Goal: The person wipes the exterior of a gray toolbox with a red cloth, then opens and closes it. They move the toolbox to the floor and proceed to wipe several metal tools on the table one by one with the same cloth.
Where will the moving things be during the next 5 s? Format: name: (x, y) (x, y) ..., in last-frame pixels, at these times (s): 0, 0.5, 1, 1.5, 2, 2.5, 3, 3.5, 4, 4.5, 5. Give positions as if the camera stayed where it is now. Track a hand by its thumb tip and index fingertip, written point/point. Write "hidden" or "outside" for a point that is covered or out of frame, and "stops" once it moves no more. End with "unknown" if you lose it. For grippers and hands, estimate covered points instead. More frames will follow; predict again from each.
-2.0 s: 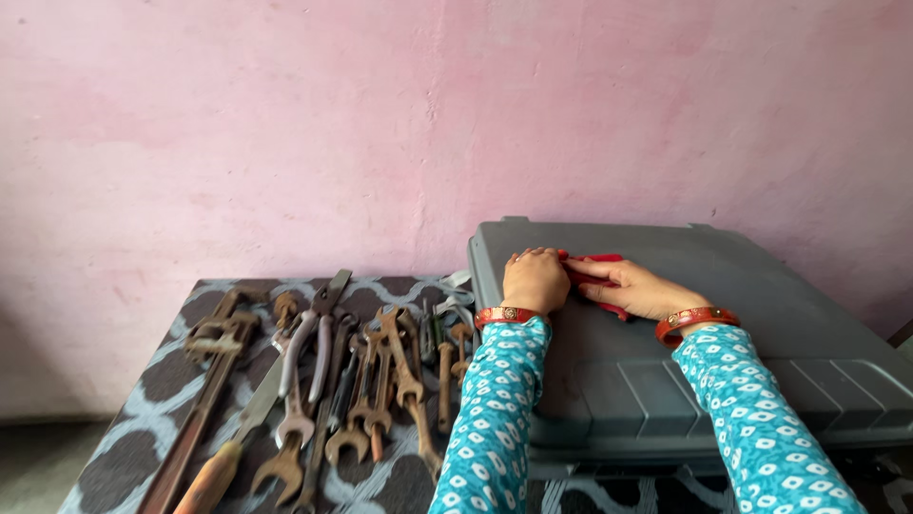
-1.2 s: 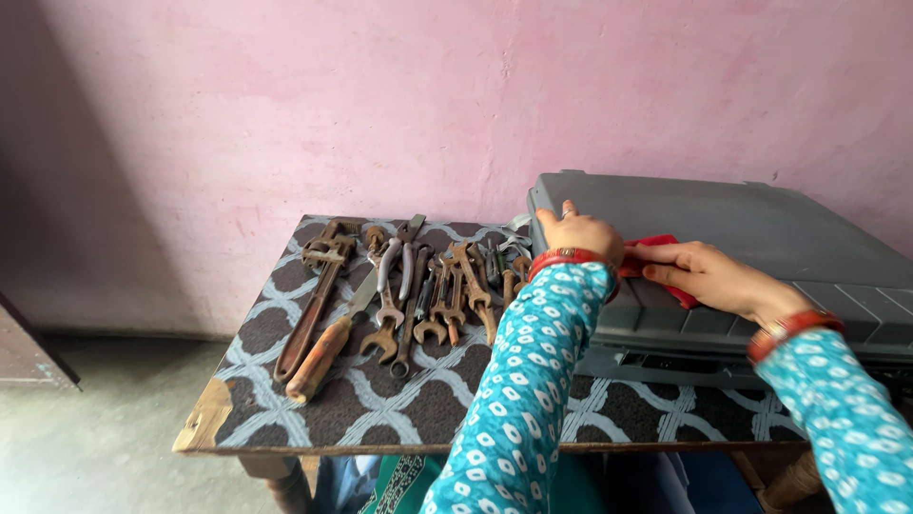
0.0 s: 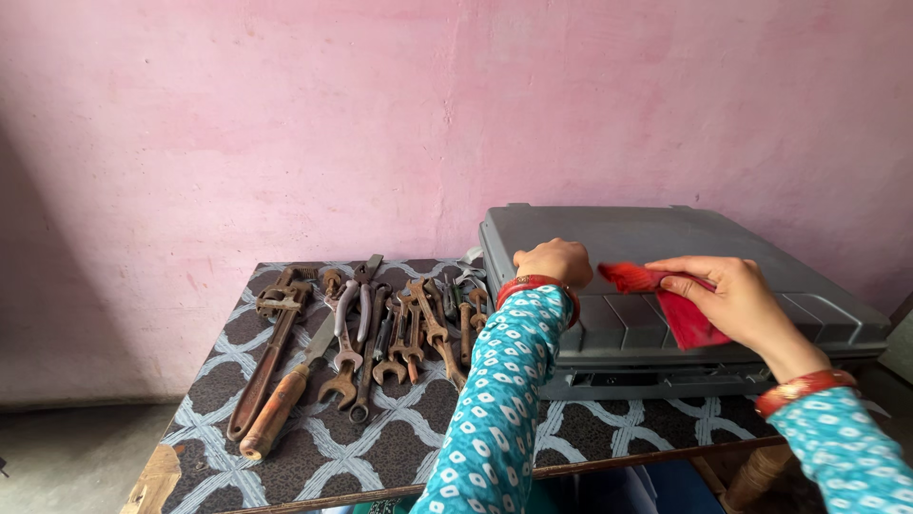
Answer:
red cloth: (672, 298) (659, 338) (733, 314) (817, 304) (860, 328) (843, 336) (822, 336) (799, 329) (774, 328) (734, 325) (681, 337)
left hand: (570, 273)/(577, 273) (612, 273)/(617, 271) (646, 286)/(655, 286) (672, 292)/(675, 277) (714, 340)/(679, 303) (672, 348)/(687, 290) (695, 305)/(679, 302) (691, 291)/(675, 290) (688, 279)/(671, 290) (665, 266)/(654, 272) (622, 287)/(637, 282)
right hand: (665, 283)/(651, 266) (661, 327)/(645, 309) (728, 336)/(729, 321) (828, 297)/(834, 283) (865, 320)/(892, 327) (842, 340)/(871, 322) (824, 334)/(838, 328) (814, 332)/(813, 328) (765, 340)/(787, 326) (747, 323)/(750, 307) (689, 347)/(678, 325)

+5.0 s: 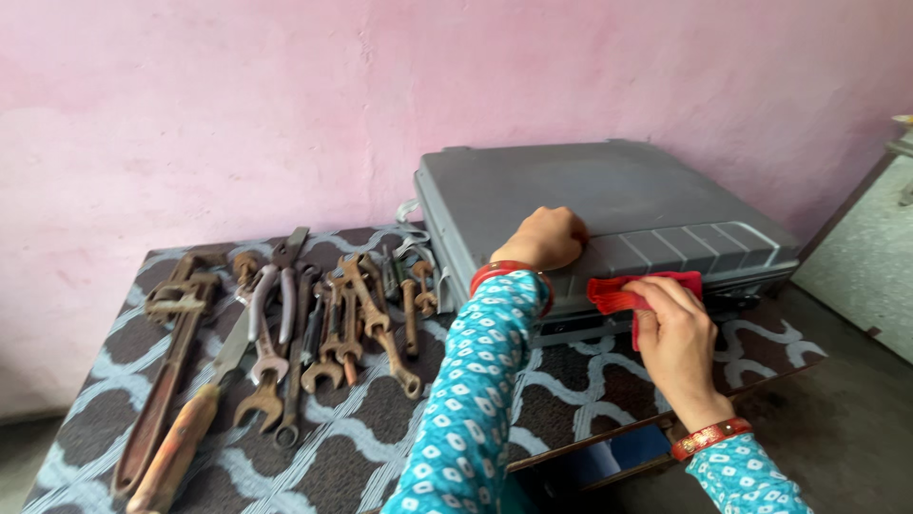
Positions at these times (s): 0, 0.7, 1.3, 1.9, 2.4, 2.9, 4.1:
red cloth: (636, 297) (635, 299) (599, 290) (506, 310) (478, 224) (403, 212) (400, 175)
left hand: (571, 243)/(586, 236) (555, 246)/(580, 234) (527, 254)/(550, 243) (537, 241)/(540, 243) (466, 180)/(463, 177) (393, 186)/(369, 197) (389, 158)/(370, 161)
right hand: (645, 307)/(633, 285) (639, 302)/(636, 281) (609, 288)/(606, 266) (513, 270)/(512, 254) (491, 204)/(490, 182) (470, 233)/(472, 220) (426, 183)/(422, 165)

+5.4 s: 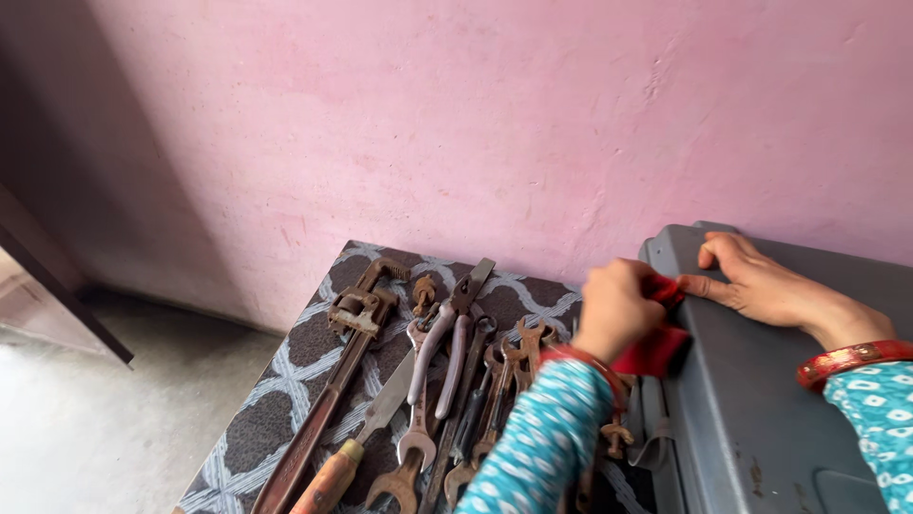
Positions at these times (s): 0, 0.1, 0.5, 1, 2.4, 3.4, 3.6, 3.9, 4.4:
red cloth: (656, 328) (653, 301) (657, 300) (671, 380) (714, 457) outside outside outside outside
left hand: (655, 298)/(656, 279) (652, 286)/(650, 263) (652, 284)/(650, 266) (674, 330)/(660, 315) (671, 486)/(710, 462) outside outside outside outside
right hand: (684, 282)/(707, 263) (685, 286)/(707, 266) (680, 289)/(701, 273) (683, 296)/(694, 263) (779, 398)/(771, 347) (778, 386)/(774, 334) (781, 401)/(776, 349) (779, 403)/(775, 352) (854, 447)/(816, 399)

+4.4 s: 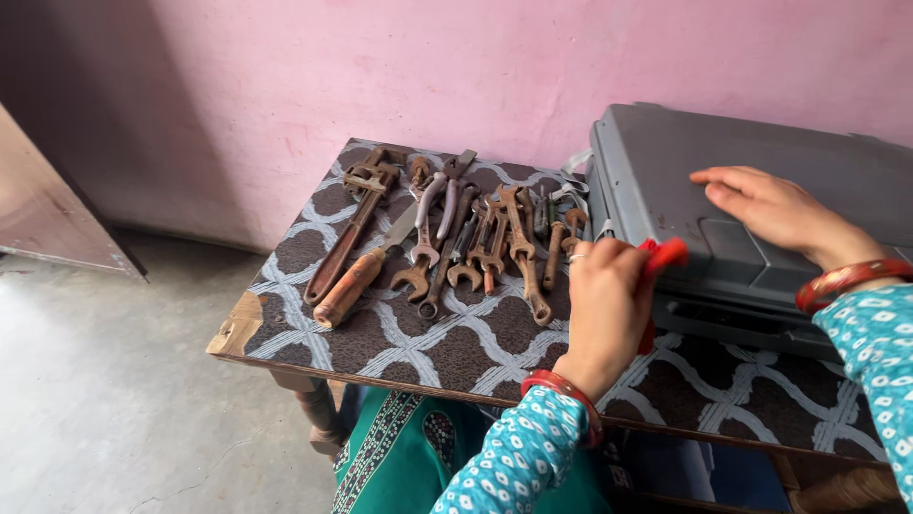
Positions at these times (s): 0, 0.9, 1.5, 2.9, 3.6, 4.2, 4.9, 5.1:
red cloth: (655, 274) (713, 293) (865, 337) (828, 311) outside outside outside outside
left hand: (654, 276)/(655, 264) (819, 300)/(822, 295) (860, 299)/(867, 287) (822, 226)/(799, 224) (852, 275)/(847, 259) outside outside outside
right hand: (711, 194)/(696, 180) (799, 200)/(785, 190) (901, 209)/(848, 206) (857, 346)/(829, 314) outside outside outside outside

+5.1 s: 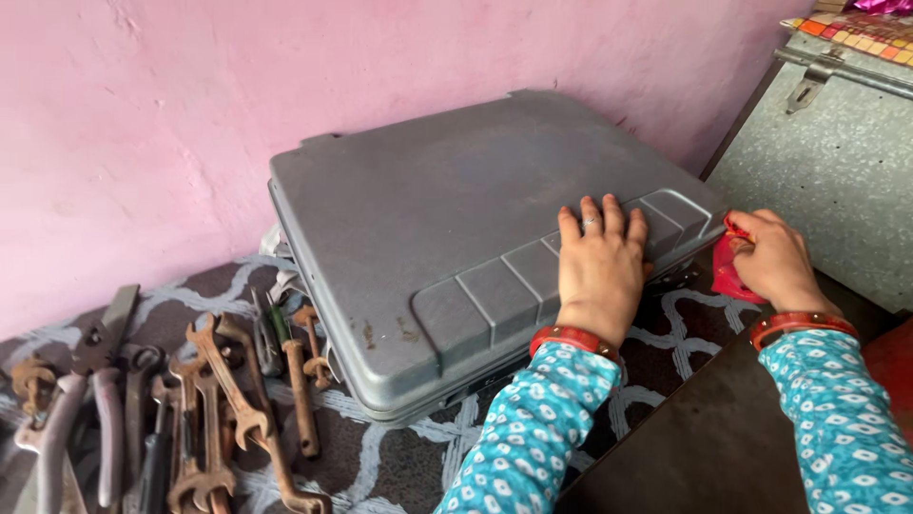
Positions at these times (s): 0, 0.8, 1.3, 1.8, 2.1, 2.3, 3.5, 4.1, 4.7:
red cloth: (730, 266) (754, 314) (719, 320) (704, 327) (724, 301) (712, 280) (639, 320) (646, 320) (627, 334)
left hand: (645, 267)/(634, 207) (674, 268)/(673, 219) (689, 230)/(659, 218) (698, 244)/(679, 237) (641, 296)/(674, 230) (625, 268)/(665, 216) (573, 287)/(601, 252) (580, 291)/(600, 260) (580, 281)/(599, 266)
right hand: (741, 244)/(730, 215) (769, 292)/(732, 260) (744, 304)/(715, 277) (698, 299)/(699, 280) (712, 285)/(740, 264) (699, 264)/(722, 242) (650, 310)/(641, 284) (667, 306)/(637, 283) (629, 307)/(624, 291)

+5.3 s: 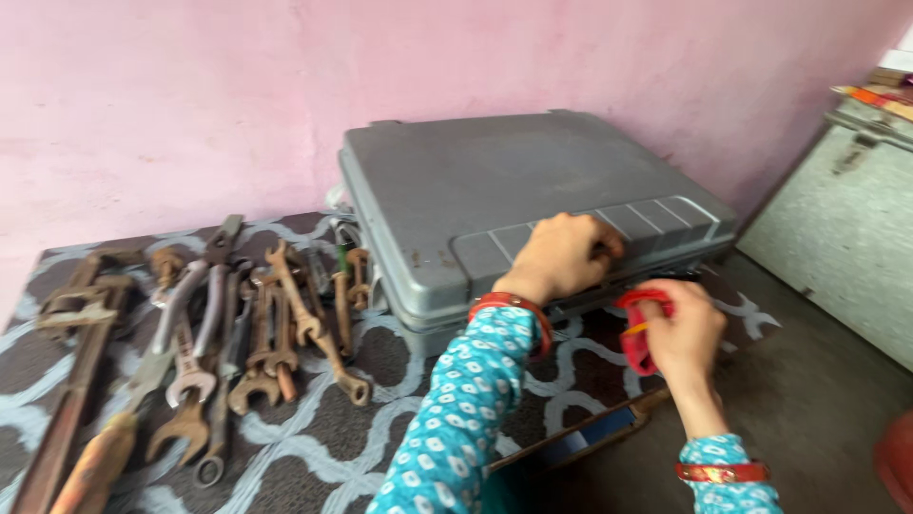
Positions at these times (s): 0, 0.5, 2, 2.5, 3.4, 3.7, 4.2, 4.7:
red cloth: (641, 327) (612, 332) (585, 343) (615, 328) (459, 398) (488, 366) (533, 352) (492, 378)
left hand: (599, 257)/(617, 251) (600, 259)/(614, 249) (567, 258)/(541, 217) (565, 285)/(551, 228) (517, 195)/(510, 212) (519, 201)/(505, 220) (526, 218)/(508, 218) (516, 230)/(509, 226)
right hand: (643, 299)/(644, 285) (619, 308)/(606, 293) (594, 323)/(587, 303) (620, 304)/(627, 289) (459, 359)/(450, 343) (509, 355)/(486, 329) (547, 341)/(528, 314) (505, 356)/(483, 330)

